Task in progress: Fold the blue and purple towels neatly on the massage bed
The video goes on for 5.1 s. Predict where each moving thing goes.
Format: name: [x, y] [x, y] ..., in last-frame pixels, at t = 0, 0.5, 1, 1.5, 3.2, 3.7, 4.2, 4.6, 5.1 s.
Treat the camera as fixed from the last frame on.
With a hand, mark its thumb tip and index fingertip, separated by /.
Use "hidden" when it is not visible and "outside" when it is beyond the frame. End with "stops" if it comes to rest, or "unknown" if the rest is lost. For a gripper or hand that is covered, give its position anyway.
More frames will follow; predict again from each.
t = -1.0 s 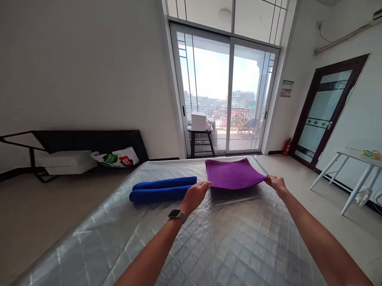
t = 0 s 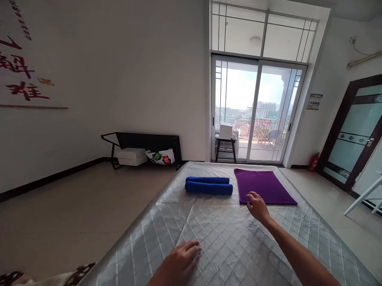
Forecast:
blue towel: [209, 188] [201, 196] [226, 254] [241, 258] outside [230, 280] [227, 233] [225, 267] [227, 279]
left hand: [195, 256]/[203, 253] [182, 246]/[191, 237] [187, 239]/[193, 224] [211, 272]/[215, 254] [47, 279]/[70, 249] unknown
right hand: [249, 202]/[245, 195] [224, 204]/[219, 196] [264, 257]/[250, 249] [271, 240]/[268, 232] outside outside/[381, 222] outside/[371, 259] outside [338, 284]/outside

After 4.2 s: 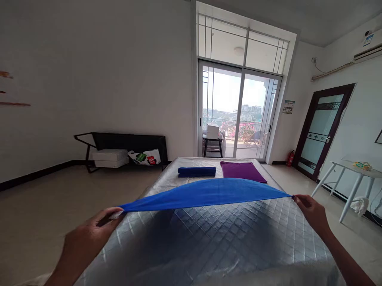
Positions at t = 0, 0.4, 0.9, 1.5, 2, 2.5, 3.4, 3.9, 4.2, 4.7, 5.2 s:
blue towel: [212, 192] [211, 219] [213, 227] [216, 228] [217, 225] [212, 223] stops
left hand: [124, 211]/[123, 214] [127, 254]/[130, 252] unknown
right hand: [293, 195]/[293, 195] [286, 225]/[287, 230] [279, 215]/[278, 219] [260, 197]/[259, 192] [260, 197]/[259, 191] [262, 197]/[261, 191] [233, 199]/[235, 193] [264, 197]/[266, 191] [264, 196]/[266, 191] [194, 209]/[196, 200] [258, 198]/[259, 192]

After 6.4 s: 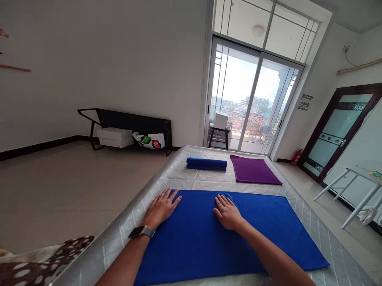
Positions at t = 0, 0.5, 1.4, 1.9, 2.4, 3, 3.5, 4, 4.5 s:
right hand: [213, 208]/[214, 197] [280, 201]/[281, 195] [211, 219]/[217, 203] [281, 226]/[282, 217] [266, 216]/[266, 207] [248, 219]/[253, 207] [266, 212]/[270, 201] [232, 203]/[234, 193] [278, 201]/[281, 196]

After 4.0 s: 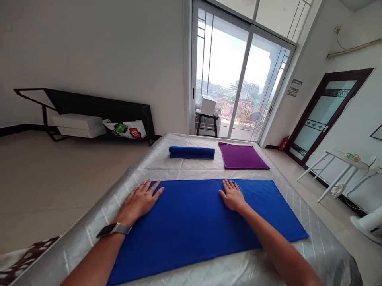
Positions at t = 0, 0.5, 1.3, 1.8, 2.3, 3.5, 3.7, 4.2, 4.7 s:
left hand: [155, 194]/[157, 183] [154, 195]/[155, 184] [160, 192]/[158, 181] [151, 197]/[159, 188] [188, 181]/[186, 174] [149, 194]/[155, 185] [177, 188]/[177, 179] [194, 190]/[191, 181] [184, 205]/[185, 191]
right hand: [219, 190]/[222, 180] [265, 185]/[268, 180] [214, 189]/[218, 179] [267, 184]/[268, 178] stops

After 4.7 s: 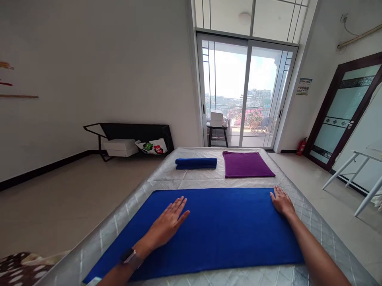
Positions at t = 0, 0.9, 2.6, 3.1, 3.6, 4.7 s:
blue towel: [215, 226] [215, 226] [215, 226] [215, 226] [215, 226] [214, 215]
right hand: [271, 192]/[275, 186] [271, 192]/[274, 185] [216, 196]/[222, 187] [272, 191]/[274, 185] [277, 189]/[273, 185] [276, 189]/[274, 189]

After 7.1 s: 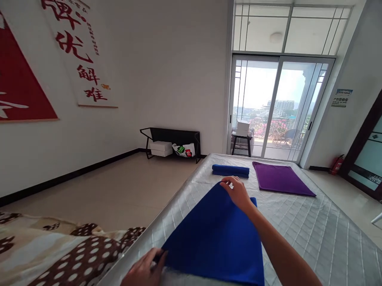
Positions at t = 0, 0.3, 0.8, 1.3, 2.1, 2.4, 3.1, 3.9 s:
blue towel: [220, 237] [229, 229] [292, 241] [307, 274] [253, 238] [246, 235] [245, 239] [244, 239]
right hand: [221, 182]/[219, 183] [266, 178]/[263, 180] [375, 179]/[354, 179] outside/[381, 194] [239, 199]/[237, 195] [278, 277]/[271, 252] outside/[287, 264] outside/[285, 262]

